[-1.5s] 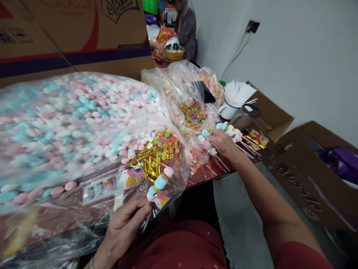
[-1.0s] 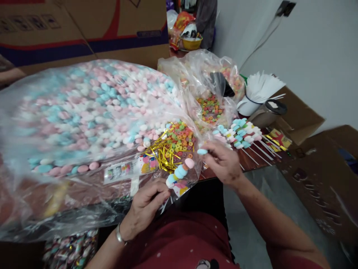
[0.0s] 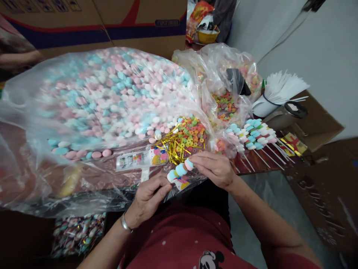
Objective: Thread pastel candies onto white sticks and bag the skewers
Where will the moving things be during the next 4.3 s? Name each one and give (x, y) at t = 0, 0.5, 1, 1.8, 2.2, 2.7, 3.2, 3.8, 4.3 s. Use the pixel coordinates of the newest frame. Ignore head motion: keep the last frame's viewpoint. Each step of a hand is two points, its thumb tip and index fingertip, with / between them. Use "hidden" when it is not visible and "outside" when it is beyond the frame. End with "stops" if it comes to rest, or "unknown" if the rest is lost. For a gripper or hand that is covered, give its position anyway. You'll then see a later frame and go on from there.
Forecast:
pastel candy skewer: (180, 170) (175, 169) (160, 146) (180, 140) (184, 161) (183, 163) (182, 167) (180, 173) (178, 177)
blue oval candy: (190, 162) (183, 162) (160, 133) (170, 127) (166, 163) (166, 166) (165, 170) hidden hidden
clear printed candy wrapper: (180, 184) (177, 182) (162, 163) (160, 159) (156, 171) (158, 174) (160, 174) (163, 177) (165, 180)
left hand: (169, 187)/(171, 192) (167, 184)/(168, 190) (162, 172)/(162, 176) (157, 169)/(158, 171) (150, 176)/(155, 175) (151, 178)/(156, 180) (153, 176)/(159, 176) (159, 176)/(162, 179) (170, 185)/(178, 174)
right hand: (196, 164)/(186, 163) (187, 162)/(179, 160) (187, 162)/(185, 151) (192, 159)/(188, 158) (210, 158)/(202, 159) (208, 159)/(202, 159) (206, 163)/(202, 161) (203, 166)/(200, 169) (198, 175)/(198, 179)

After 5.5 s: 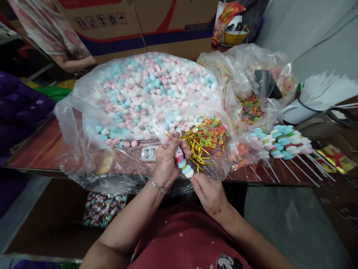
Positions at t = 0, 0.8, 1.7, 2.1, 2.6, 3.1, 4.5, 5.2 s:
pastel candy skewer: (181, 160) (179, 158) (178, 146) (179, 145) hidden hidden (184, 178) (185, 178)
clear printed candy wrapper: (175, 149) (177, 155) (178, 146) (179, 145) hidden hidden (184, 178) (185, 178)
left hand: (179, 137)/(180, 136) (176, 135)/(177, 134) (197, 156)/(204, 162) (195, 161)/(201, 171) (190, 191)/(199, 180) (188, 187)/(193, 185) (194, 162)/(191, 165) (193, 161)/(191, 164)
right hand: (194, 180)/(191, 185) (190, 173)/(188, 179) (193, 170)/(188, 174) (195, 168)/(195, 160) (186, 180)/(186, 183) (192, 186)/(198, 198) (215, 148)/(211, 151) (197, 163)/(196, 170)

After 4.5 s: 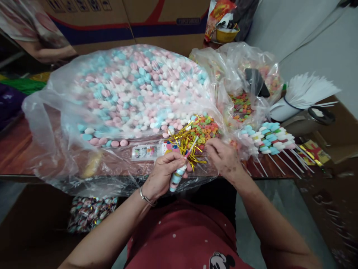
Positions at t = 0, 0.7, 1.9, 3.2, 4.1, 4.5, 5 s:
pastel candy skewer: (178, 176) (178, 177) (180, 142) hidden hidden hidden hidden
clear printed candy wrapper: (178, 176) (178, 177) (180, 142) hidden hidden hidden hidden
clear printed candy wrapper: (153, 152) (153, 152) (153, 152) (153, 152) (162, 146) (159, 144) (177, 152)
left hand: (187, 160)/(184, 163) (187, 159)/(185, 162) (161, 140)/(183, 150) unknown
right hand: (208, 146)/(204, 149) (191, 161)/(189, 168) (188, 153)/(185, 159) (160, 142)/(162, 144) (169, 142)/(167, 142) (167, 137)/(173, 147) (252, 150)/(247, 147)

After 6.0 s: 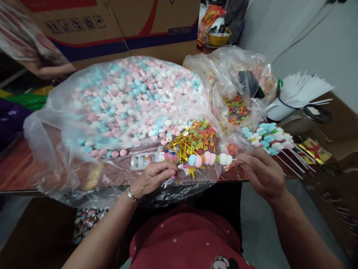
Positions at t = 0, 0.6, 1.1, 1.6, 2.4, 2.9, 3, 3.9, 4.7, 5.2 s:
clear printed candy wrapper: (180, 172) (177, 171) (178, 176) (174, 180) (172, 195) (175, 194) (175, 196) (173, 208) (171, 193) (171, 201)
pastel candy skewer: (210, 159) (208, 165) (196, 169) (193, 171) (187, 178) (184, 187) (184, 189) (182, 196) (178, 188) (181, 190)
left hand: (176, 171)/(176, 175) (174, 170)/(171, 178) (178, 177)/(176, 182) (184, 182)/(185, 179) (185, 181)/(185, 178) (181, 180)/(178, 186) (181, 181)/(179, 188) (185, 215)/(182, 206) (178, 197)/(176, 190) (185, 209)/(181, 191)
right hand: (241, 162)/(232, 160) (241, 163)/(231, 163) (223, 164)/(218, 165) (217, 167)/(214, 168) (205, 167)/(208, 169) (198, 172)/(207, 176) (198, 173)/(207, 178) (198, 178)/(206, 184) (196, 184)/(202, 188) (199, 177)/(208, 184)

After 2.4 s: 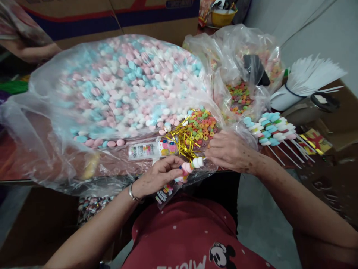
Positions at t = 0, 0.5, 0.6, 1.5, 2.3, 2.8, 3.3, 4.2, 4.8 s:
clear printed candy wrapper: (172, 184) (175, 184) (175, 185) (172, 197) (170, 182) (171, 189) (172, 194) (182, 192) (176, 191)
pastel candy skewer: (187, 168) (184, 177) (184, 178) (182, 185) (178, 177) (181, 180) (179, 186) (188, 184) (181, 185)
left hand: (185, 171)/(185, 168) (181, 169)/(178, 175) (181, 171)/(179, 178) (185, 203)/(182, 195) (178, 186)/(176, 180) (185, 198)/(181, 180) (173, 216)/(170, 205) (199, 194)/(192, 185) (186, 202)/(181, 193)
right hand: (206, 157)/(209, 159) (199, 161)/(208, 166) (198, 163)/(207, 168) (198, 168)/(207, 173) (196, 174)/(203, 177) (200, 167)/(208, 173) (195, 168)/(202, 172) (194, 175)/(204, 181) (199, 168)/(209, 174)

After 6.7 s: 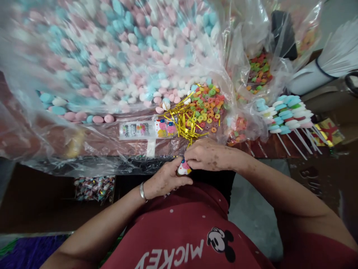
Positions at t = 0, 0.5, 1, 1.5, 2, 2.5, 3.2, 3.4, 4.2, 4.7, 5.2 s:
clear printed candy wrapper: (183, 169) (175, 184) (172, 191) (177, 182) (175, 159) (167, 185) (161, 186) (167, 184) (166, 168) (161, 167) (173, 164)
pastel candy skewer: (183, 169) (175, 184) (172, 191) (177, 182) (175, 159) (167, 185) (161, 186) (167, 184) (166, 168) (161, 167) (173, 164)
gold twist tie: hidden hidden hidden hidden hidden hidden hidden hidden hidden (207, 127) (185, 138)
left hand: (193, 182)/(188, 171) (188, 158)/(188, 168) (179, 171)/(182, 173) (182, 166)/(181, 168) (168, 141)/(174, 143) (184, 164)/(182, 167) (189, 167)/(181, 174) (190, 173)/(185, 177) (177, 150)/(174, 155) (169, 148)/(166, 150) (184, 144)/(179, 148)
right hand: (188, 163)/(193, 166) (184, 157)/(181, 159) (187, 163)/(182, 164) (177, 166)/(171, 168) (180, 149)/(184, 154) (180, 168)/(174, 158) (188, 168)/(177, 163) (188, 168)/(191, 173) (213, 130)/(212, 133) (213, 123)/(207, 127) (192, 137)/(186, 142)

